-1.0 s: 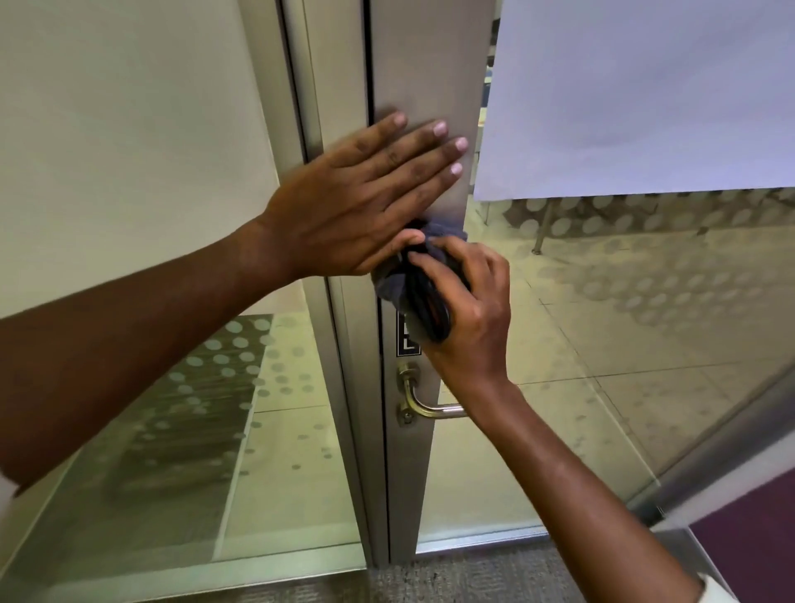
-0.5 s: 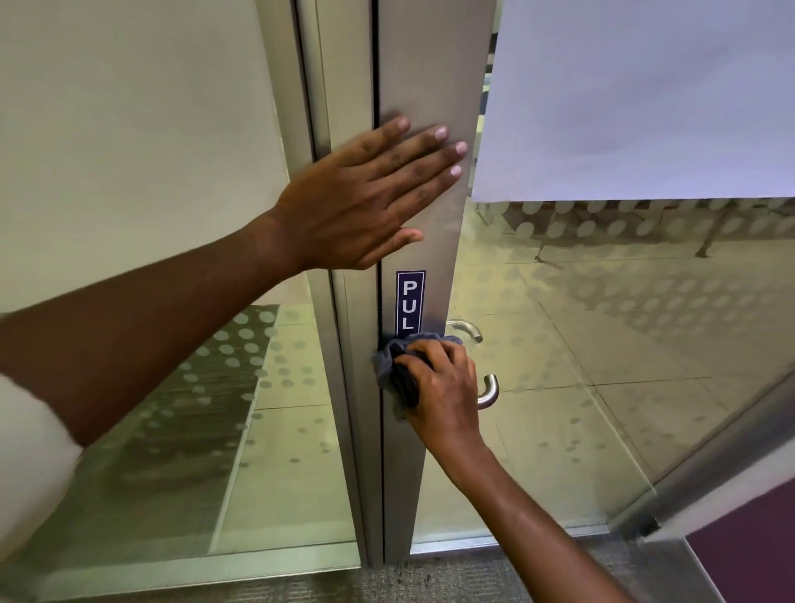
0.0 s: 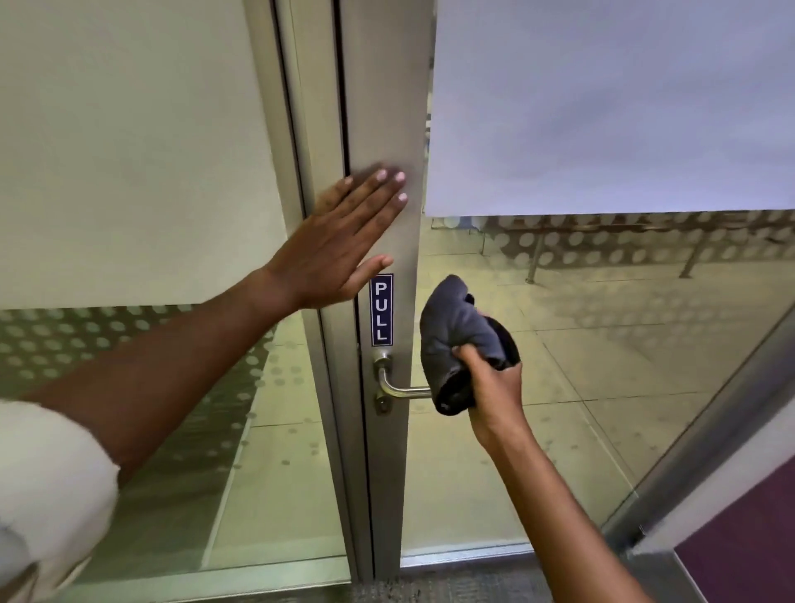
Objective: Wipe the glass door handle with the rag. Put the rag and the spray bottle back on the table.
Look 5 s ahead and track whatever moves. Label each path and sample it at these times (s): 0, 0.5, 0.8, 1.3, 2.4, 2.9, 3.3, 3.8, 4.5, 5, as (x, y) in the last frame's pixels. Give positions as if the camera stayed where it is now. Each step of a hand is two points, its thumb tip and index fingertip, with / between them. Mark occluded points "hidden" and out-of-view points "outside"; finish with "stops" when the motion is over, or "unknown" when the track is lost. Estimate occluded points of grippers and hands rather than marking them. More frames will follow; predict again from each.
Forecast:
gray and black rag: (460, 344) (511, 372) (527, 404) (521, 541) hidden hidden hidden hidden hidden hidden
left hand: (389, 252)/(397, 190) (423, 376)/(397, 321) (428, 439)/(390, 378) outside/(330, 533) unknown
right hand: (454, 350)/(466, 326) (505, 379)/(514, 359) (520, 415)/(532, 388) (514, 559)/(524, 506) unknown

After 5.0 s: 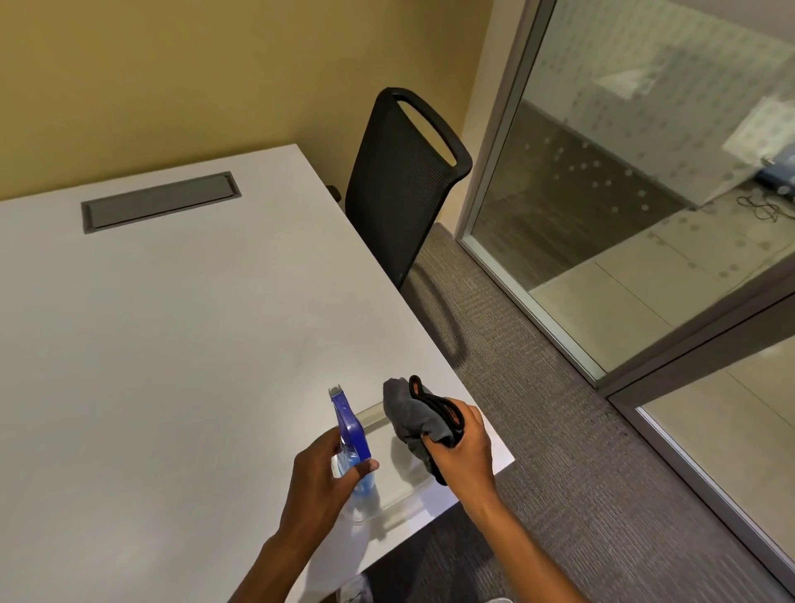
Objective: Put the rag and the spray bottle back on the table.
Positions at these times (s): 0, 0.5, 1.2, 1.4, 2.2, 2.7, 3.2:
gray and black rag: (420, 421) (395, 421) (387, 428) (389, 431) (394, 447) (398, 447) (404, 442)
left hand: (362, 467)/(344, 438) (366, 482)/(333, 438) (334, 475)/(345, 481) (332, 469)/(344, 479) (332, 463)/(333, 461) (332, 466)/(333, 469) (345, 463)/(341, 464)
right hand: (424, 432)/(436, 402) (404, 440)/(411, 405) (407, 457)/(392, 428) (396, 458)/(394, 436) (409, 426)/(401, 417) (394, 465)/(389, 422) (424, 409)/(422, 382)

